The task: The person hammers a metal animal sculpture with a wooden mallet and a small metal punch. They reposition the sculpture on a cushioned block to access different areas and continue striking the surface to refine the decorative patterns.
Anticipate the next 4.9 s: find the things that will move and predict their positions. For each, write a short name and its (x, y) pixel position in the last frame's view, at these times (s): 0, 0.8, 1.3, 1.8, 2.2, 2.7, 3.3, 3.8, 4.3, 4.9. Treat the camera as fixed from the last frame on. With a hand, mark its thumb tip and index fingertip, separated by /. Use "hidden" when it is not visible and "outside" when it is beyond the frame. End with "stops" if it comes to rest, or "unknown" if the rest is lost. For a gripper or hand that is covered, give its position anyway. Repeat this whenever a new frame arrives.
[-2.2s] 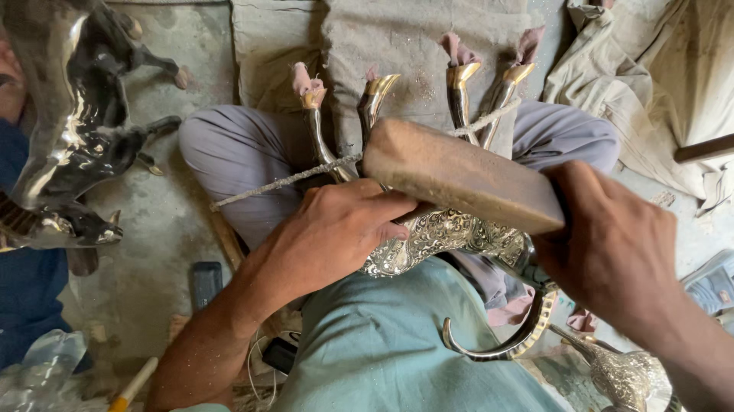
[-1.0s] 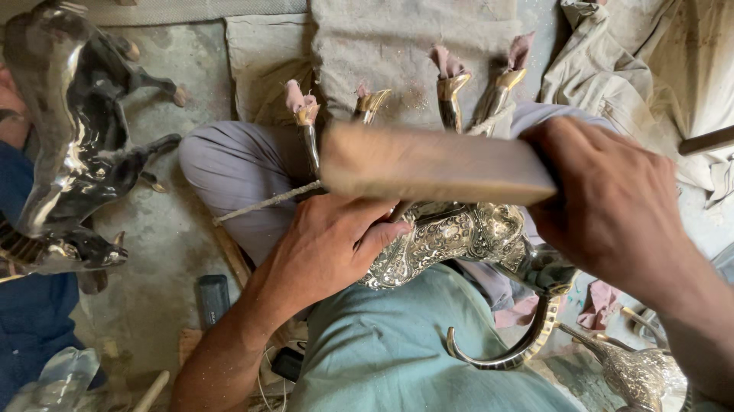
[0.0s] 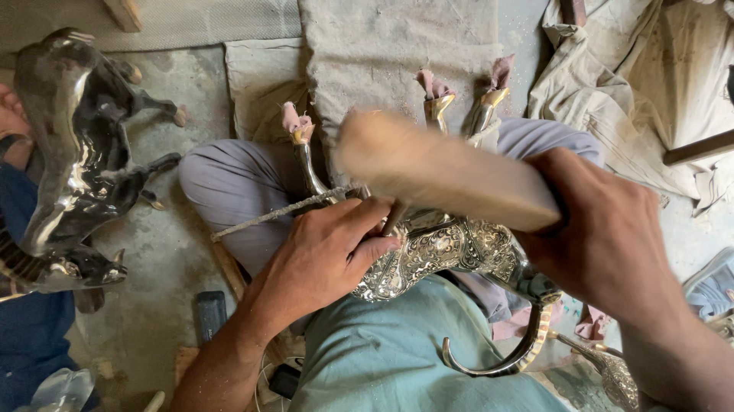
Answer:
wooden mallet bar: (464, 177) (415, 144) (312, 212) (362, 187) (358, 188) (405, 171) (410, 178) (423, 203) (482, 126) (457, 163)
small metal punch: (393, 217) (297, 214) hidden hidden hidden hidden hidden hidden (355, 210) (369, 219)
left hand: (394, 248)/(391, 213) (333, 226)/(311, 213) (338, 222)/(327, 217) (345, 225)/(333, 215) (348, 228)/(339, 219) (352, 228)/(346, 226) (352, 233)/(348, 224) (345, 238)/(342, 242) (371, 235)/(359, 203) (383, 238)/(366, 213)
right hand: (514, 209)/(523, 173) (476, 190)/(470, 102) (373, 175)/(318, 149) (359, 165)/(338, 156) (392, 166)/(367, 152) (394, 148)/(391, 129) (418, 156)/(422, 144) (484, 169)/(465, 142) (526, 179)/(531, 121) (519, 169)/(494, 133)

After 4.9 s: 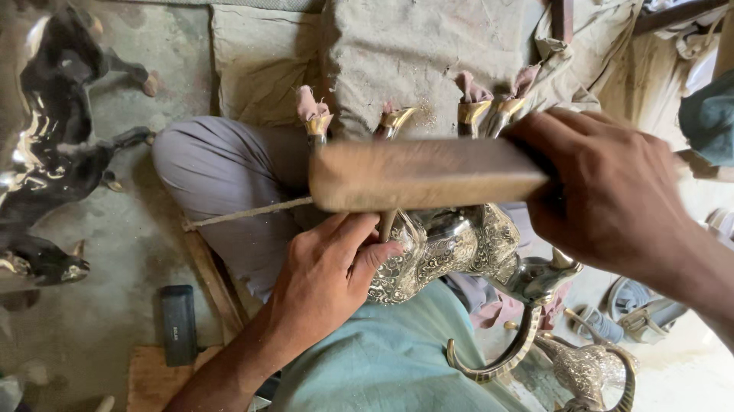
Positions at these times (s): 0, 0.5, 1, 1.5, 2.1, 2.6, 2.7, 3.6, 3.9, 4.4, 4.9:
wooden mallet bar: (470, 172) (453, 128) (450, 125) (441, 179) (484, 104) (436, 165) (426, 173) (604, 133) (505, 110) (483, 114) (429, 182)
small metal punch: (387, 224) (393, 223) (393, 225) (390, 228) (391, 213) (377, 216) (377, 215) (406, 205) (398, 208) (395, 210) (393, 217)
left hand: (401, 246)/(383, 217) (403, 250)/(390, 220) (404, 255)/(389, 226) (403, 255)/(392, 221) (407, 250)/(386, 221) (398, 247)/(376, 224) (393, 247)/(371, 226) (409, 241)/(402, 205) (409, 244)/(398, 207) (404, 245)/(393, 212) (404, 247)/(394, 217)
right hand: (533, 185)/(513, 146) (512, 199)/(499, 146) (512, 220)/(489, 165) (522, 199)/(506, 170) (505, 206)/(518, 153) (514, 185)/(501, 158) (515, 188)/(504, 170) (563, 224)/(594, 172) (538, 212)/(549, 175) (519, 212)/(529, 175) (515, 220)/(511, 210)

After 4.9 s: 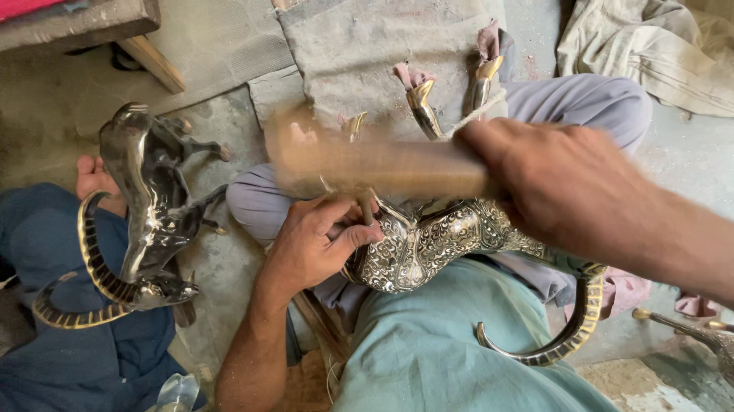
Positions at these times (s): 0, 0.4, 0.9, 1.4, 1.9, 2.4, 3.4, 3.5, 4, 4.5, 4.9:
wooden mallet bar: (407, 166) (417, 91) (392, 114) (495, 125) (553, 126) (502, 160) (485, 192) (512, 169) (494, 201) (544, 171) (464, 74)
small metal punch: (366, 208) (368, 206) (371, 206) (347, 182) (390, 195) (391, 196) (383, 209) (387, 203) (391, 208) (357, 184) (351, 188)
left hand: (379, 231)/(373, 208) (381, 233)/(374, 210) (382, 235)/(376, 212) (371, 208)/(357, 188) (396, 222)/(382, 191) (400, 225)/(385, 192) (390, 231)/(383, 203) (391, 231)/(383, 199) (389, 225)/(396, 194) (371, 213)/(359, 189) (371, 214)/(350, 201)
right hand: (506, 174)/(503, 165) (452, 183)/(475, 127) (479, 199)/(481, 146) (528, 223)/(555, 164) (570, 212)/(590, 130) (588, 215)/(554, 145) (578, 233)/(550, 170) (574, 238)/(573, 154) (579, 244)/(562, 171) (604, 236)/(599, 177) (532, 164)/(533, 97)

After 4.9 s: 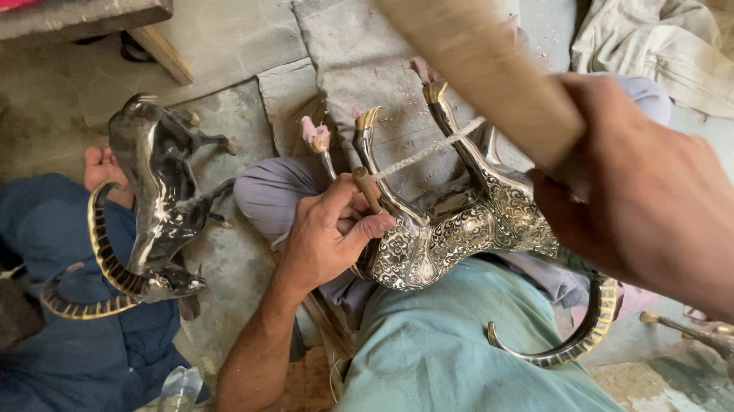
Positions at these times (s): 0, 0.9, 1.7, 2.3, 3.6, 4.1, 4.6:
wooden mallet bar: (487, 74) (441, 121) (515, 105) (651, 131) (519, 209) (629, 161) (464, 214)
small metal punch: (369, 191) (376, 198) (390, 193) (403, 207) (400, 209) (416, 224) (415, 232)
left hand: (390, 218)/(368, 204) (393, 222)/(381, 202) (402, 225)/(392, 198) (404, 231)/(407, 191) (404, 230)/(400, 202) (420, 252)/(417, 205) (424, 250)/(418, 216)
right hand: (559, 167)/(561, 98) (551, 149)/(535, 104) (585, 202)/(574, 124) (589, 236)/(636, 181) (606, 261)/(621, 209) (595, 299)/(611, 235) (532, 299)/(544, 228)

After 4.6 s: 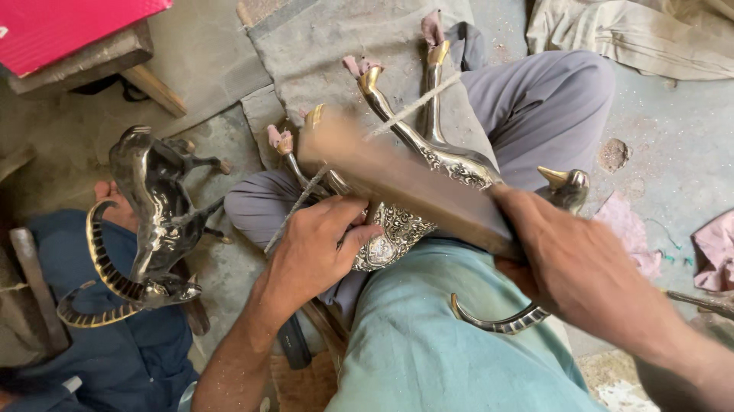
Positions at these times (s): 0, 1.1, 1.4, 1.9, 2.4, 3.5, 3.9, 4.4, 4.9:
wooden mallet bar: (419, 192) (425, 160) (423, 195) (420, 173) (473, 140) (226, 228) (251, 225) (252, 213) (316, 189)
small metal punch: (370, 212) (376, 210) (376, 215) (378, 210) (331, 221) hidden hidden hidden hidden
left hand: (382, 228)/(371, 197) (382, 233)/(374, 200) (381, 233)/(376, 205) (382, 234)/(375, 196) (342, 242)/(327, 213) (307, 228)/(293, 228) (329, 227)/(322, 234) (333, 226)/(323, 227) (331, 226)/(326, 225)
right hand: (493, 262)/(491, 194) (494, 262)/(503, 191) (501, 267)/(499, 198) (494, 260)/(511, 192) (499, 251)/(509, 195) (243, 189)/(204, 177) (269, 180)/(239, 168) (239, 178)/(218, 173) (331, 161)/(302, 151)

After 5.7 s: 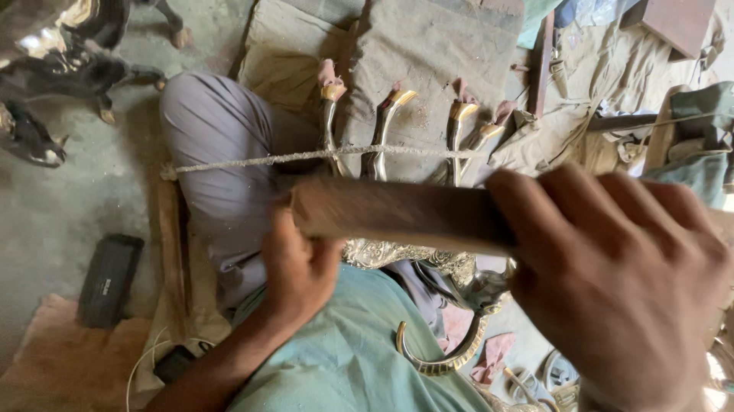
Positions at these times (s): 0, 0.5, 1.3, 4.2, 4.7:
wooden mallet bar: (487, 220) (475, 337) hidden outside outside
small metal punch: hidden (278, 182) (389, 15) (302, 189) (307, 205)
engraved metal ibex sculpture: (415, 254) (415, 254) (436, 255) (430, 120) (429, 125)
thin white rope: (327, 153) (381, 173) (417, 94) (534, 183) (534, 183)
left hand: (342, 228)/(317, 201) (313, 194)/(288, 173) (408, 77)/(374, 54) (321, 200)/(308, 184) (324, 222)/(315, 211)
right hand: (535, 220)/(519, 203) (472, 334)/(479, 336) (559, 389)/(571, 339) (718, 54)/(692, 35) (434, 222)/(481, 176)

